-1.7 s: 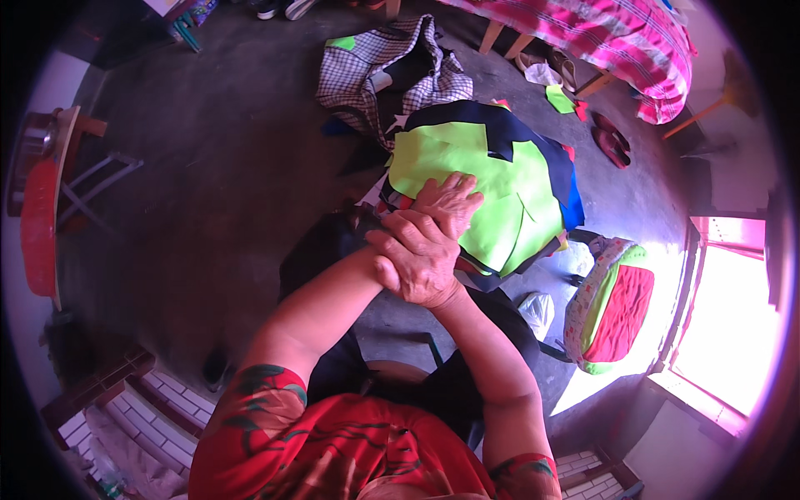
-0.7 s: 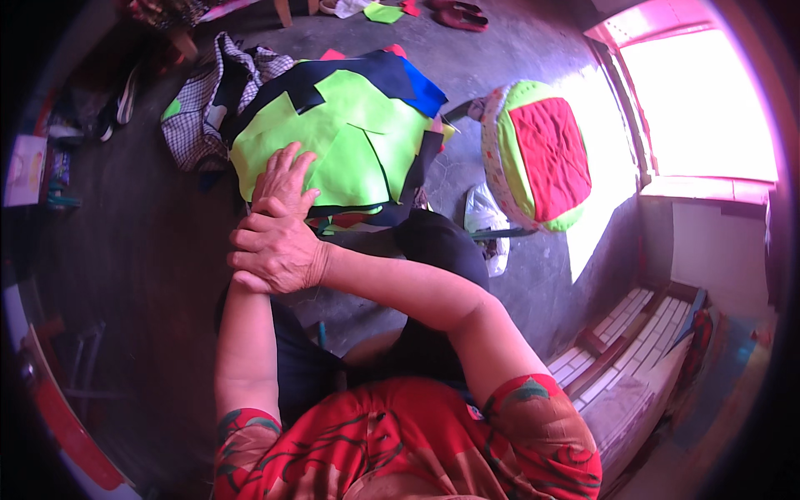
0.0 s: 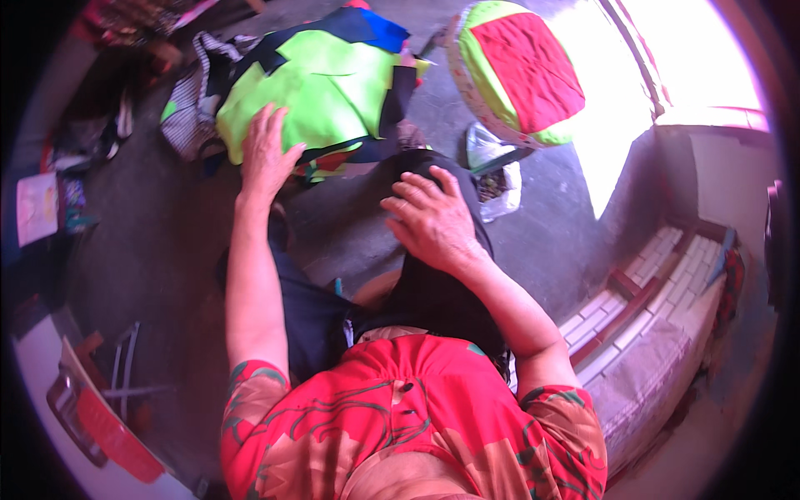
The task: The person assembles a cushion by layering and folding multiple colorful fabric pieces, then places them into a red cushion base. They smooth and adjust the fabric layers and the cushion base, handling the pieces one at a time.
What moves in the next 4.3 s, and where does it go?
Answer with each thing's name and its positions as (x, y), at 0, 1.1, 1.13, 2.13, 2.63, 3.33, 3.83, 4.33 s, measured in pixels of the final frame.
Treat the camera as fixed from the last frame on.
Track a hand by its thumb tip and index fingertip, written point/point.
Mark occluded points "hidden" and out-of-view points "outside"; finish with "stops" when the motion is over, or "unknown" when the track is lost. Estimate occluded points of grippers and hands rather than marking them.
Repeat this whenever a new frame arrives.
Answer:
stack of colorful fabric scraps: (318, 90) (318, 90) (318, 90) (318, 90) (318, 90) (320, 120) (319, 155) (312, 161)
left hand: (296, 145)/(283, 110) (267, 146)/(271, 161) (267, 145)/(270, 160) (257, 154)/(271, 168) (268, 165)/(282, 164) (287, 192)/(309, 189) (302, 217)/(321, 214) (296, 221)/(315, 221)
right hand: (395, 224)/(391, 203) (394, 206)/(391, 193) (394, 206)/(392, 193) (402, 199)/(399, 188) (408, 195)/(403, 185) (413, 190)/(411, 180) (419, 189)/(421, 179) (408, 199)/(401, 183)

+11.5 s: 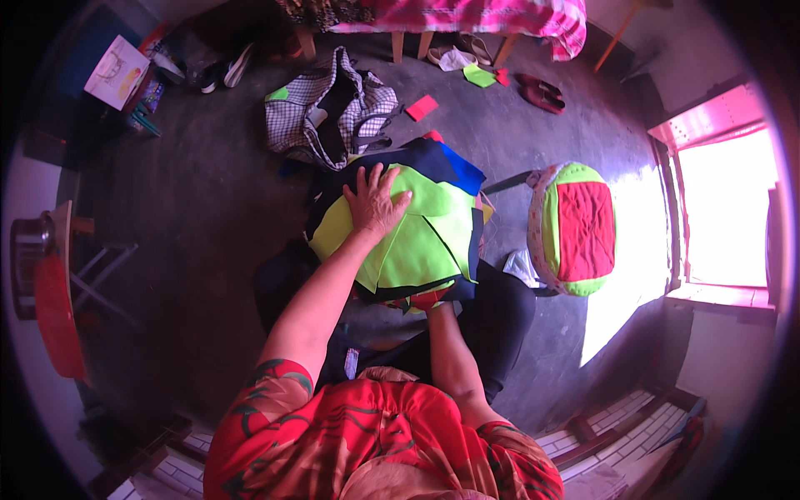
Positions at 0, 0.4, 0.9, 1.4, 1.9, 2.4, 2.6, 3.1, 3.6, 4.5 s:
stack of colorful fabric scraps: (400, 225) (406, 217) (367, 196) (292, 207) (301, 154) (618, 174) (622, 223) (585, 216) (572, 218) (572, 218)
left hand: (407, 194)/(393, 168) (380, 177)/(371, 158) (323, 211)/(334, 205) (283, 242)/(292, 235) (343, 191)/(351, 172) (557, 205)/(557, 188) (566, 219)/(567, 204) (474, 236)/(474, 215) (370, 241)/(363, 226) (375, 233)/(373, 228)
right hand: (426, 270)/(411, 247) (405, 244)/(404, 231) (354, 227)/(353, 224) (250, 254)/(268, 221) (243, 277)/(237, 200) (611, 214)/(653, 154) (587, 232)/(612, 188) (565, 227)/(591, 195) (491, 306)/(500, 284) (511, 299)/(511, 291)

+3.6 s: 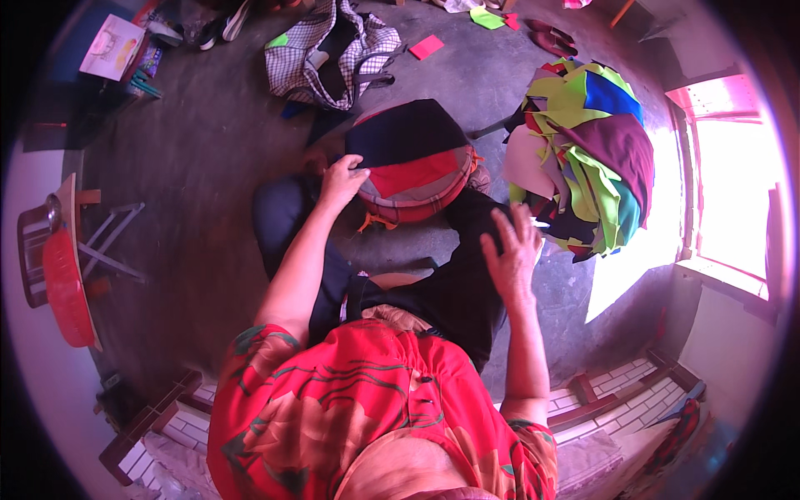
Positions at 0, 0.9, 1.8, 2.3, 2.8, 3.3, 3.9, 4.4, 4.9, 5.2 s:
navy fabric piece: (405, 132) (405, 132) (401, 134) (396, 133) (408, 161) (395, 173) (375, 224) (376, 250) stops
left hand: (366, 172)/(360, 157) (372, 164)/(370, 160) (360, 153)/(353, 157) (362, 141)/(356, 144) (408, 194)/(399, 197) (348, 198)/(344, 195) (381, 212)/(401, 204) (365, 181)/(354, 178) (370, 164)/(354, 164) (367, 169)/(346, 159)
right hand: (489, 237)/(498, 214) (511, 232)/(511, 223) (513, 232)/(513, 224) (512, 231)/(511, 222) (481, 230)/(486, 217) (443, 157)/(419, 150) (392, 236)/(377, 235) (382, 264)/(376, 270) (376, 264)/(372, 268) (371, 265)/(369, 269)

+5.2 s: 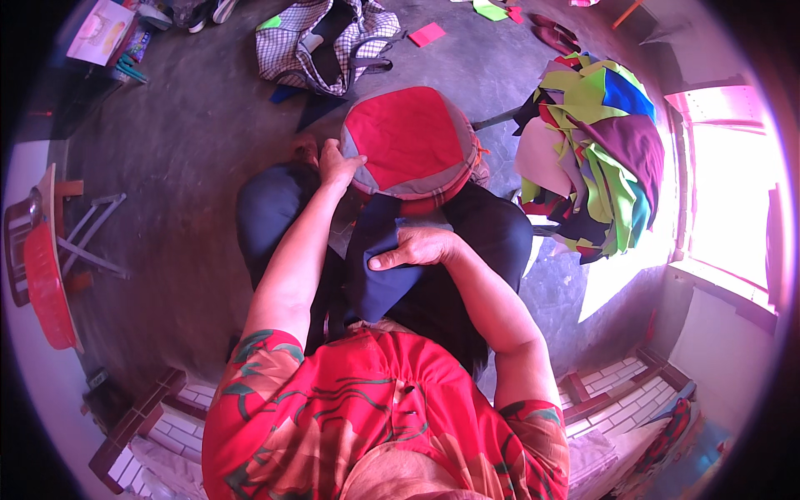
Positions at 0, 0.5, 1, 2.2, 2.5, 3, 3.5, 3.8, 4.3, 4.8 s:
navy fabric piece: (379, 259) (380, 258) (379, 271) (372, 264) (371, 264) (368, 254) (376, 236) (389, 227) (387, 232) (394, 237)
stool with red and grey cushion: (408, 140) (409, 140) (409, 140) (411, 142) (412, 139) (382, 110) (361, 93) (362, 99) (372, 102) (409, 123)
left hand: (364, 157)/(341, 146) (384, 176)/(352, 129) (408, 207)/(411, 169) (373, 156)/(350, 146) (374, 156)/(367, 152) (351, 130)/(336, 107) (309, 126)/(293, 85) (308, 129)/(294, 87) (311, 129)/(306, 91) (360, 137)/(355, 107)
right hand: (371, 266)/(367, 269) (370, 266)/(365, 268) (370, 265)/(364, 264) (373, 259)/(365, 260) (369, 257)/(363, 257) (374, 255)/(362, 252) (377, 220)/(370, 217) (383, 212)/(381, 202) (383, 217)/(377, 208) (400, 213)/(395, 210)

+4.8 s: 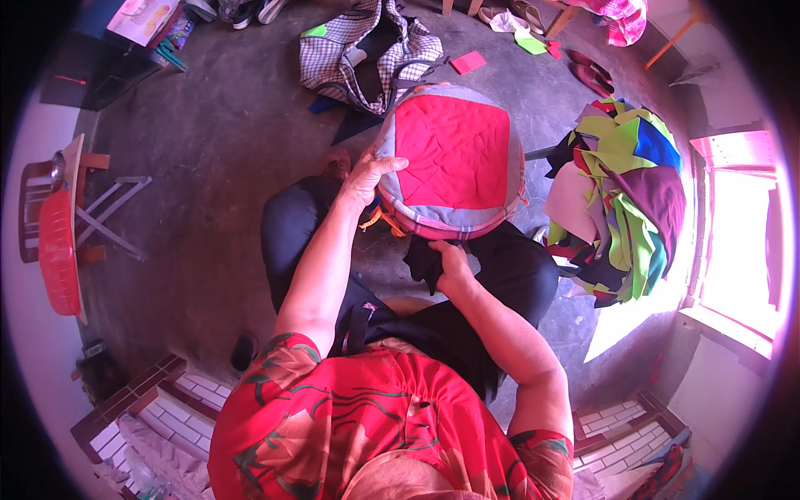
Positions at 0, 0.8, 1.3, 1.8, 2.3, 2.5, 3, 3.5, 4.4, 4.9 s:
navy fabric piece: (422, 262) (425, 265) (390, 278) (397, 297) (396, 300) (395, 299) (396, 299) (394, 291) (396, 282) (394, 281)
stool with red and grey cushion: (451, 155) (445, 168) (431, 175) (429, 176) (429, 178) (430, 178) (432, 179) (429, 180) (432, 177) (438, 167)
left hand: (405, 163)/(401, 132) (408, 173)/(406, 153) (394, 181)/(382, 165) (450, 239)/(448, 218) (453, 233)/(454, 230) (455, 237)/(454, 234) (457, 238)/(455, 224) unknown
right hand: (431, 240)/(426, 237) (423, 251)/(424, 246) (396, 291)/(389, 283) (399, 296)/(393, 278) (403, 297)/(398, 281) (405, 298)/(399, 283) (407, 305)/(400, 293) (404, 305)/(398, 299) (407, 303)/(404, 296) (404, 302)/(401, 292)

